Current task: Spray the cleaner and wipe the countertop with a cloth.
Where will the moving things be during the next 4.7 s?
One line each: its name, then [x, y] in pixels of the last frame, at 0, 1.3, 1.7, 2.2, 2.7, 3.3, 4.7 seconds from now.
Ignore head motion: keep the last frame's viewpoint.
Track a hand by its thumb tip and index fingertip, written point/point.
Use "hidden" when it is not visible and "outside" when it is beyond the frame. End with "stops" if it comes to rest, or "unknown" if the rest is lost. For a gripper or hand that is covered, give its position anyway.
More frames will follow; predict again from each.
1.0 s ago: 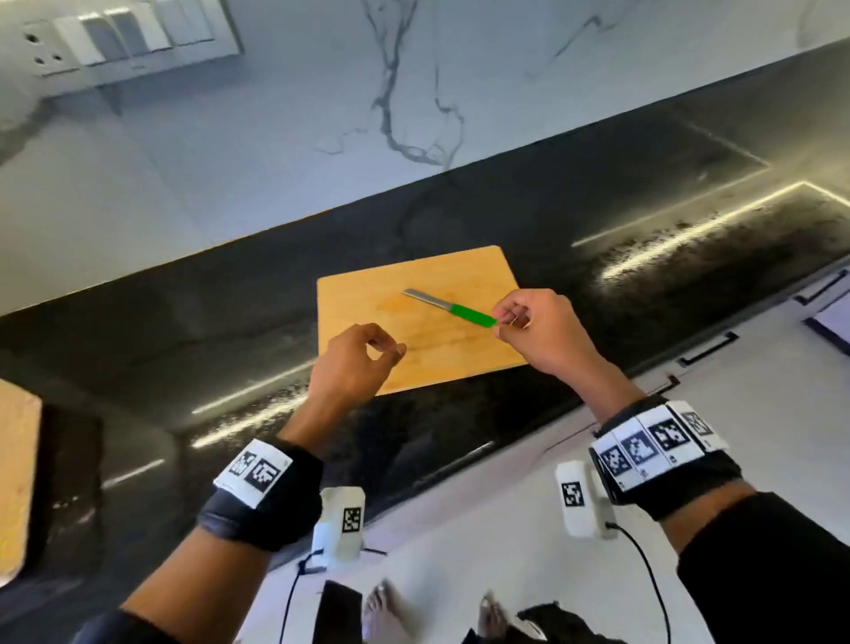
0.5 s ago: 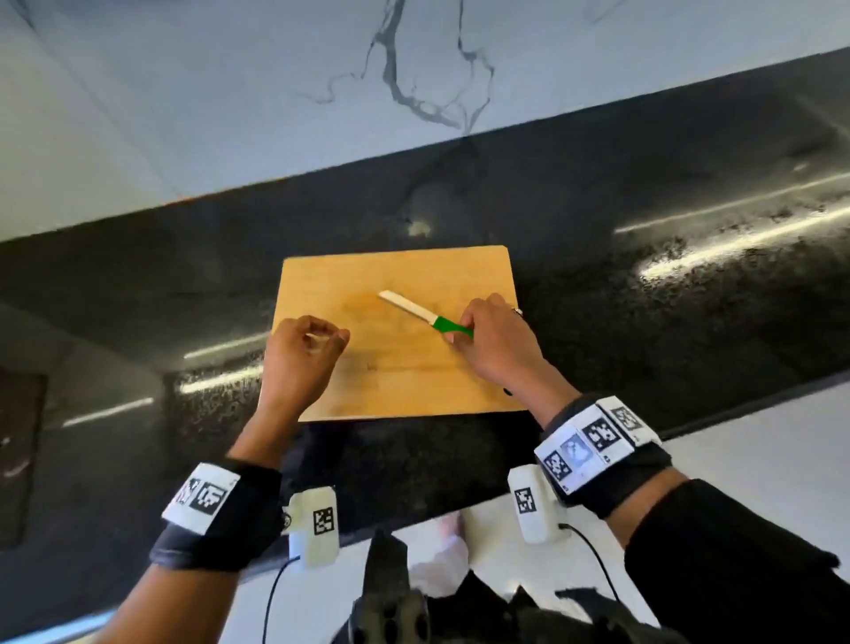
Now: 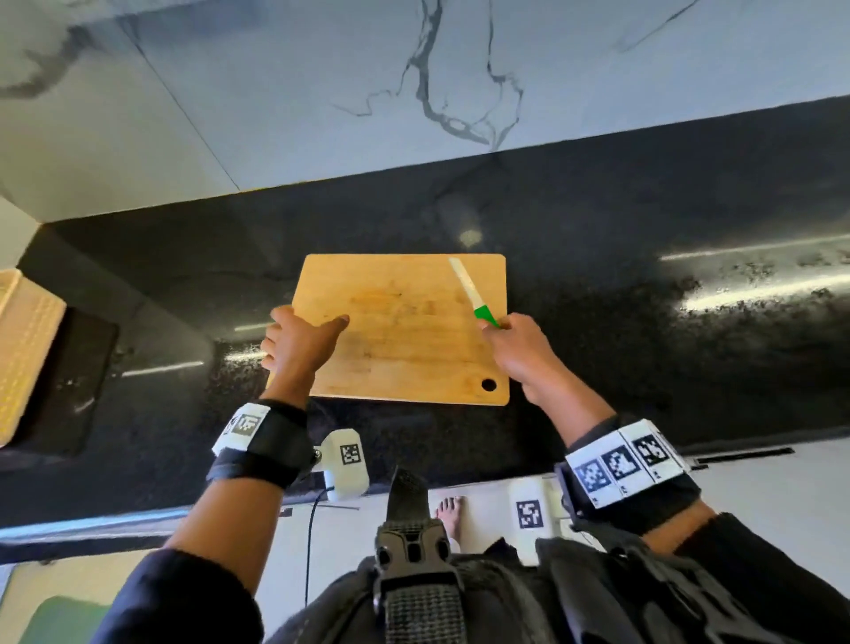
wooden cutting board: [402, 327] [817, 122] [803, 76] [794, 53] [777, 58] [799, 64] outside
green-handled knife: [479, 308] outside outside outside outside outside outside
left hand: [344, 319]/[292, 317] [752, 101]/[673, 118] [740, 81]/[676, 100] [769, 46]/[681, 72] [749, 72]/[658, 74] [779, 68]/[683, 70] [804, 344]/[678, 307]
right hand: [484, 320]/[489, 333] outside outside outside outside outside outside

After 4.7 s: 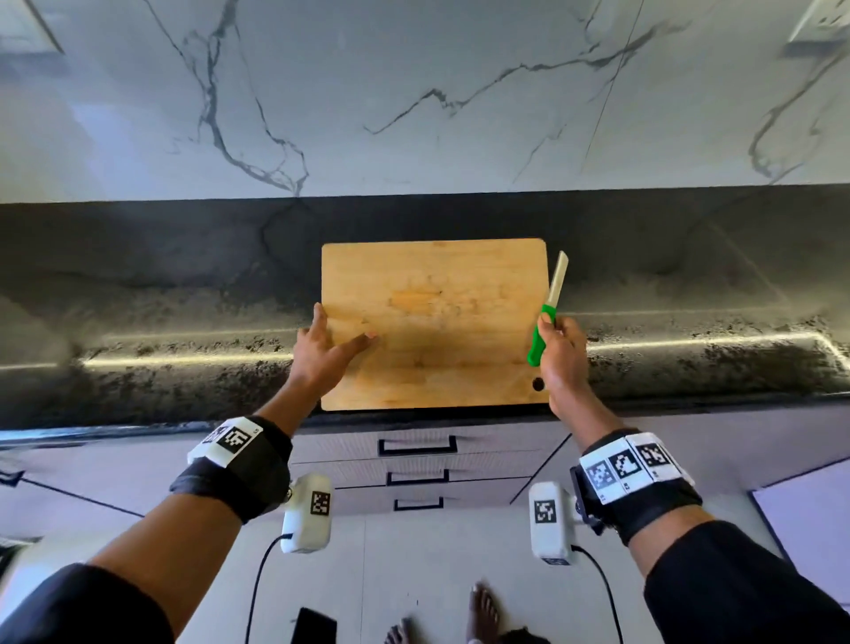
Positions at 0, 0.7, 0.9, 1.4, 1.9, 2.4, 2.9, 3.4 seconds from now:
wooden cutting board: [436, 323] [412, 318] [410, 315] [403, 309] stops
green-handled knife: [549, 309] [502, 299] [497, 297] [483, 292] [541, 315] [534, 314] [529, 310] [525, 306]
left hand: [373, 332]/[332, 308] [347, 306]/[321, 310] [348, 305]/[332, 317] [366, 310]/[336, 309] [430, 375]/[401, 328] stops
right hand: [542, 317]/[537, 328] [500, 303]/[495, 317] [497, 301]/[496, 316] [484, 294]/[483, 307] [539, 322]/[544, 333] [536, 339]/[534, 320] [523, 337]/[534, 321] [523, 337]/[531, 318]

